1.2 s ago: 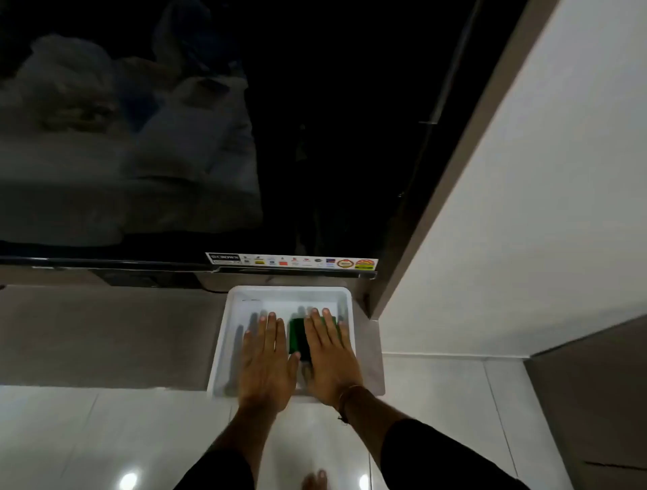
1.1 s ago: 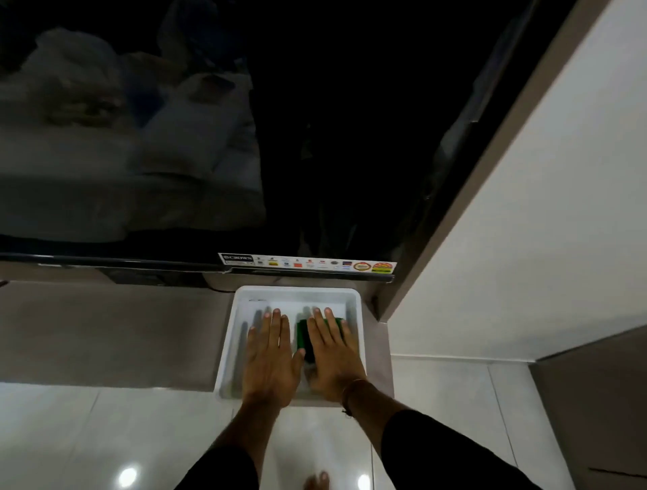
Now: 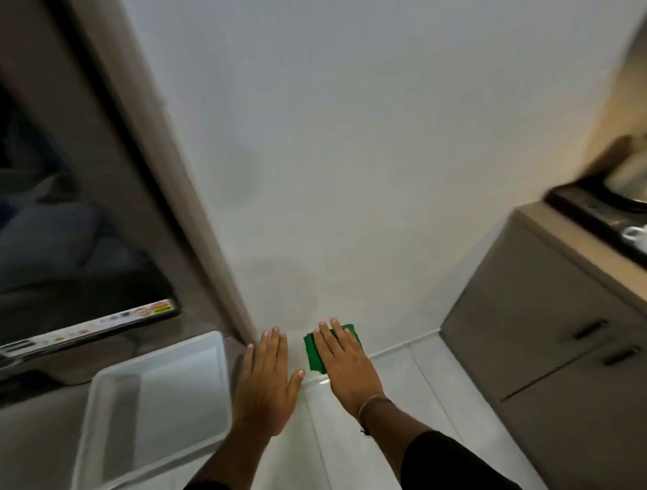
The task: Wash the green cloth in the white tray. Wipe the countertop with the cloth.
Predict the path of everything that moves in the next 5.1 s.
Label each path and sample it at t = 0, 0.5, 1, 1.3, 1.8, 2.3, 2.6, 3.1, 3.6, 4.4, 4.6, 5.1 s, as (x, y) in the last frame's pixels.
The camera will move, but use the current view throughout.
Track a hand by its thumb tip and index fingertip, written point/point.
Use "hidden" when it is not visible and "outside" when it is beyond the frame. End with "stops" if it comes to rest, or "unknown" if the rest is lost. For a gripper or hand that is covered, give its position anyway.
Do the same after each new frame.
green cloth: (330, 347) (618, 369) outside outside outside outside outside outside outside outside outside outside
left hand: (301, 367)/(282, 342) (567, 356)/(542, 321) outside outside outside outside outside outside stops
right hand: (339, 361)/(320, 325) (632, 394)/(630, 342) outside outside outside outside outside outside outside outside outside outside

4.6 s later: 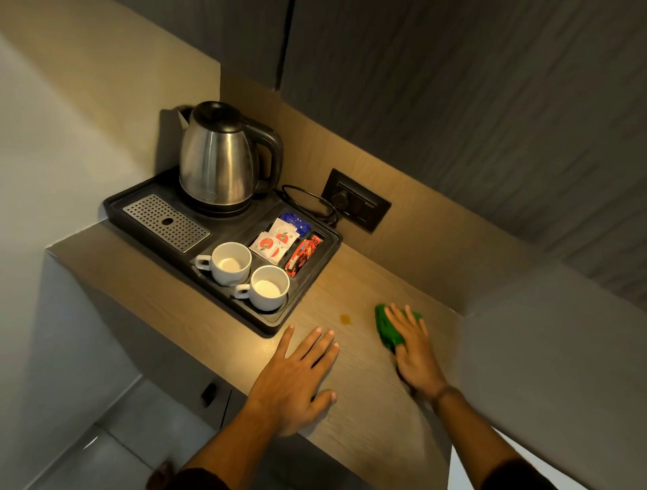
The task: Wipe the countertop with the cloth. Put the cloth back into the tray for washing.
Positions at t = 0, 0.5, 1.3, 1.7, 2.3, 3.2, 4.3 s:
green cloth: (397, 325) (380, 310) (396, 396) (384, 425) (401, 407) outside hidden
left hand: (338, 388)/(337, 341) (337, 388)/(336, 341) (336, 391)/(336, 344) (333, 392)/(333, 346) (324, 410)/(322, 351) unknown
right hand: (404, 349)/(388, 308) (381, 332)/(365, 293) (403, 416)/(391, 369) (392, 455)/(386, 391) (395, 431)/(395, 378) unknown

